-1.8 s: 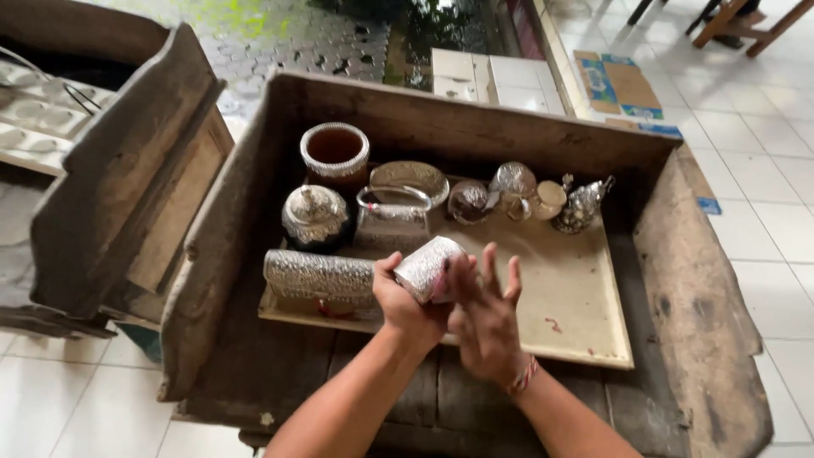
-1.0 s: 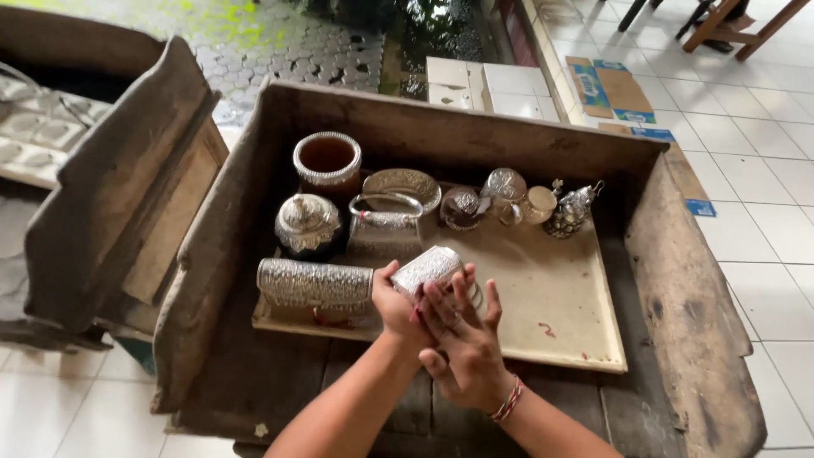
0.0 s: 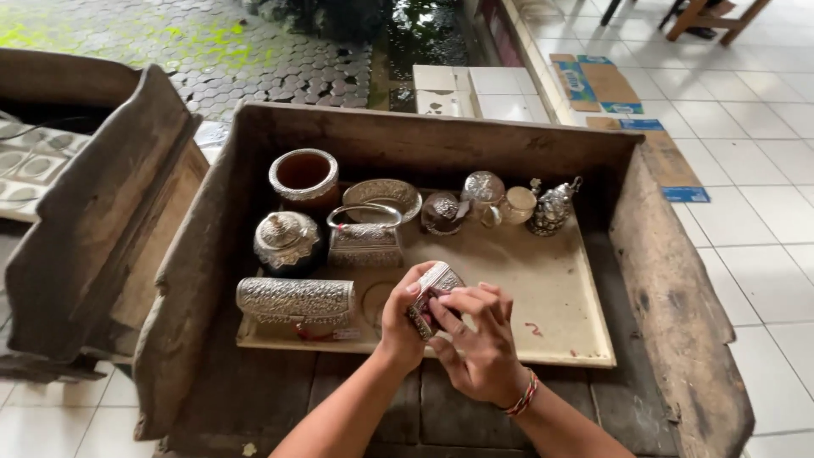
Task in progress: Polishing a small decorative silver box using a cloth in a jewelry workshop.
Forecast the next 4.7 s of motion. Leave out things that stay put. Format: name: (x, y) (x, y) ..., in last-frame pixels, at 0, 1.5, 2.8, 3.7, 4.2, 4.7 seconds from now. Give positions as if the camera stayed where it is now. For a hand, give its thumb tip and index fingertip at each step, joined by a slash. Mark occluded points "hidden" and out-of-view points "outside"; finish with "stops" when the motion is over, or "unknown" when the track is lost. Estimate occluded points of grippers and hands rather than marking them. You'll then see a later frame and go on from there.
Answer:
small maroon polishing cloth: (431, 305) (444, 278) (444, 279) (440, 276) (445, 269) (434, 283)
left hand: (415, 287)/(441, 272) (423, 291)/(435, 263) (423, 285)/(438, 263) (424, 285)/(429, 259) (436, 291)/(444, 265) (413, 273)/(433, 266)
right hand: (434, 341)/(431, 303) (443, 317)/(436, 278) (435, 340)/(442, 277) (436, 352)/(428, 292) (444, 333)/(446, 279) (439, 339)/(437, 289)

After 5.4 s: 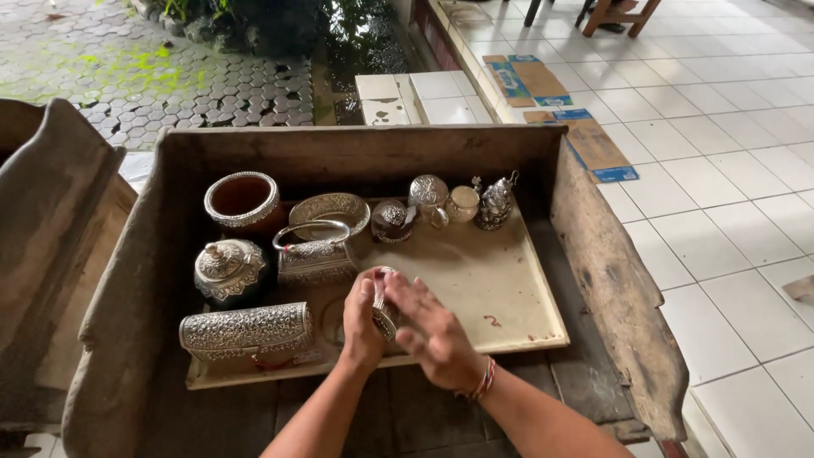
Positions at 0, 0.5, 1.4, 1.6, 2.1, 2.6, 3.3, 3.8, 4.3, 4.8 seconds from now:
small embossed silver box: (382, 309) (382, 300) (389, 309) (388, 305) (386, 310) (390, 309) (395, 293) (397, 285) (374, 305) (379, 306)
small maroon polishing cloth: (382, 276) (386, 273) (384, 272) (384, 272) (383, 272) (383, 272) (395, 266) (402, 287) (407, 304) (446, 275)
left hand: (367, 284)/(394, 276) (365, 280)/(389, 271) (369, 283)/(400, 271) (367, 285)/(393, 274) (372, 287)/(397, 275) (371, 284)/(399, 278) (414, 302)/(389, 262) (376, 278)/(379, 246) (351, 278)/(363, 272) (351, 272)/(385, 279)
right hand: (397, 333)/(384, 286) (390, 333)/(390, 283) (405, 313)/(387, 279) (398, 344)/(374, 301) (392, 331)/(382, 288) (388, 345)/(384, 279) (401, 319)/(402, 272) (427, 304)/(410, 285) (419, 310)/(415, 303) (459, 271)/(450, 264)

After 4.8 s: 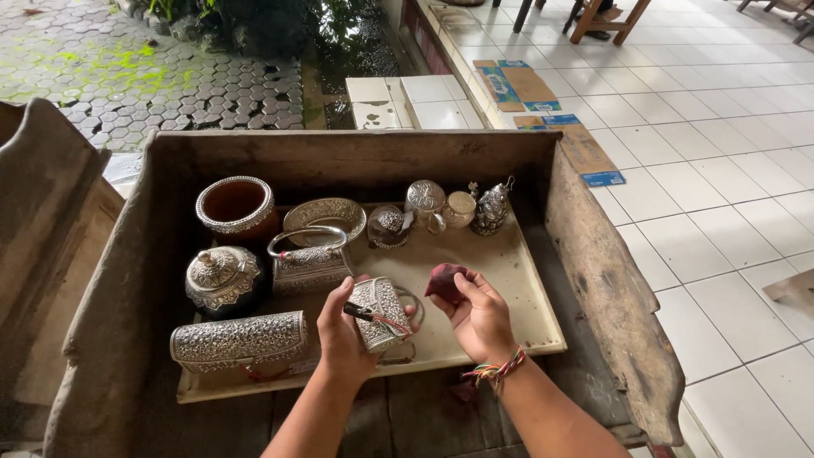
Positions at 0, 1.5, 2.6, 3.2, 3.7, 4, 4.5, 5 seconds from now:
small embossed silver box: (379, 313) (373, 321) (402, 320) (379, 314) (390, 328) (393, 327) (381, 322) (367, 307)
small maroon polishing cloth: (445, 281) (374, 294) (410, 293) (381, 303) (393, 283) (387, 283) (383, 291) (390, 314)
left hand: (351, 279)/(385, 286) (338, 271)/(376, 292) (415, 322)/(396, 264) (373, 287)/(371, 270) (389, 296)/(396, 294) (385, 295)/(387, 305) (361, 287)/(377, 289) (362, 287)/(357, 263)
right hand: (458, 277)/(449, 270) (397, 337)/(379, 293) (415, 298)/(409, 287) (393, 345)/(381, 320) (402, 336)/(391, 290) (399, 337)/(397, 287) (406, 334)/(394, 299) (396, 328)/(392, 314)

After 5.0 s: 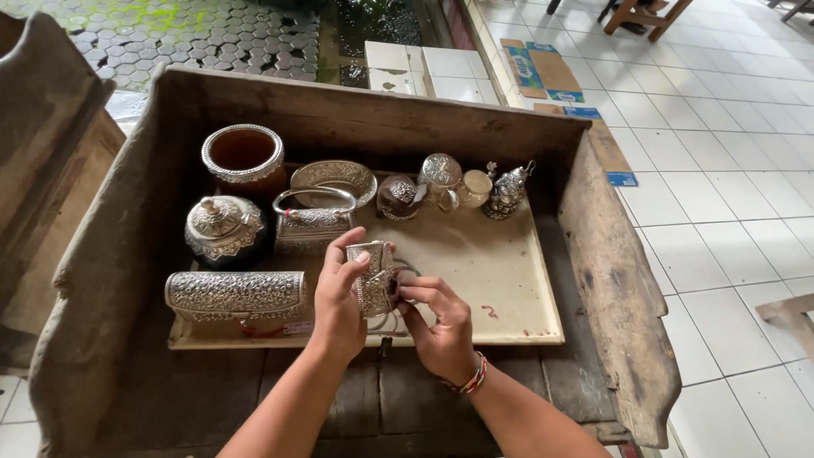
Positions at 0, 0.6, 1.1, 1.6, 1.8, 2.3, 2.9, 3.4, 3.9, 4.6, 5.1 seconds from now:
small embossed silver box: (371, 279) (383, 275) (400, 282) (410, 292) (403, 287) (402, 288) (403, 288) (399, 294) stops
small maroon polishing cloth: (396, 289) (461, 264) (494, 260) (433, 288) (412, 287) (405, 275) (398, 262) (403, 265) (403, 264) hidden hidden
left hand: (370, 258)/(365, 232) (404, 288)/(385, 240) (423, 298)/(403, 260) (420, 313)/(419, 286) (412, 306)/(413, 286) (412, 302)/(420, 272) (425, 303)/(412, 293) (411, 304)/(419, 286) (413, 300)/(415, 293) (412, 298)/(417, 289) (410, 303)/(408, 295)
right hand: (400, 304)/(398, 289) (467, 262)/(463, 258) (494, 247)/(497, 250) (427, 284)/(419, 271) (424, 317)/(406, 281) (413, 285)/(395, 263) (401, 303)/(394, 265) (404, 297)/(393, 271) (404, 297)/(396, 268) (399, 299)/(391, 272) (398, 298)/(388, 269)

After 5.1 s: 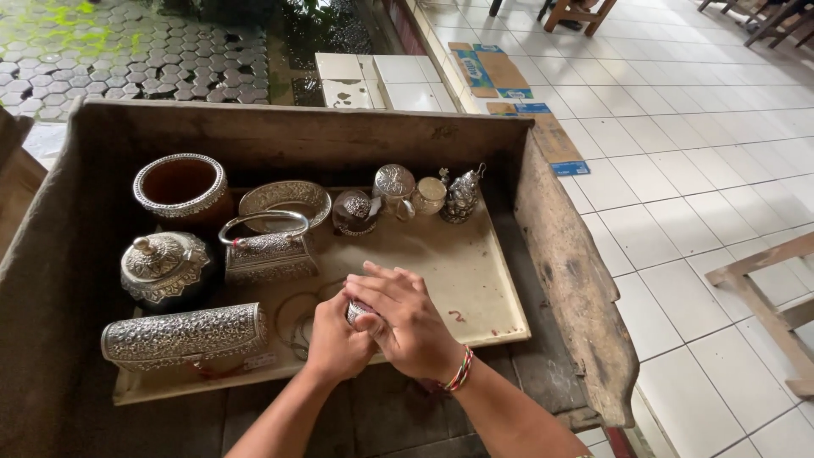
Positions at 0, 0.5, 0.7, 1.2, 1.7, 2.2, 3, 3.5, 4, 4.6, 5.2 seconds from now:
small maroon polishing cloth: hidden (365, 318) (376, 324) (369, 312) (363, 310) (366, 312) (375, 319) (370, 306) (376, 309) (389, 330) (382, 324)
left hand: (375, 320)/(373, 311) (371, 317)/(379, 297) (374, 316)/(379, 295) (376, 310)/(373, 307) (380, 307)/(371, 309) (384, 309)/(376, 299) (374, 320)/(375, 311) (378, 320)/(378, 302) (380, 325)/(377, 314) (382, 325)/(373, 320) (390, 323)/(367, 319)
right hand: (358, 318)/(346, 289) (360, 315)/(345, 296) (356, 316)/(353, 304) (356, 315)/(344, 290) (360, 318)/(344, 290) (359, 317)/(345, 293) (363, 321)/(358, 296) (364, 323)/(356, 287) (363, 324)/(364, 289) (370, 329)/(380, 326) (375, 320)/(365, 301)

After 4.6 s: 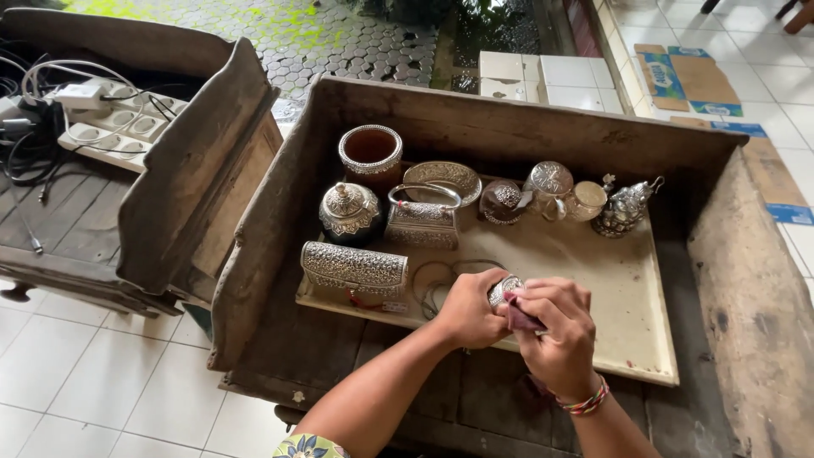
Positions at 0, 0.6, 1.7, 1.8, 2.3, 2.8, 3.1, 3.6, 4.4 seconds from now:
small embossed silver box: (505, 294) (498, 292) stops
small maroon polishing cloth: (523, 316) (516, 308) (503, 280) (501, 282) (498, 277) (507, 291) (502, 304) (510, 302) (497, 273)
left hand: (513, 311)/(505, 305) (523, 311)/(500, 301) (500, 295)/(503, 294) (510, 311)/(501, 295) (499, 302)/(500, 296) (512, 304)/(506, 297) stops
right hand: (504, 308)/(514, 309) (511, 302)/(505, 282) (498, 317)/(494, 279) (504, 310)/(497, 273) (497, 302)/(493, 274) (497, 309)/(497, 278) (500, 307)/(491, 291) (502, 303)/(496, 285) (507, 302)/(509, 271)

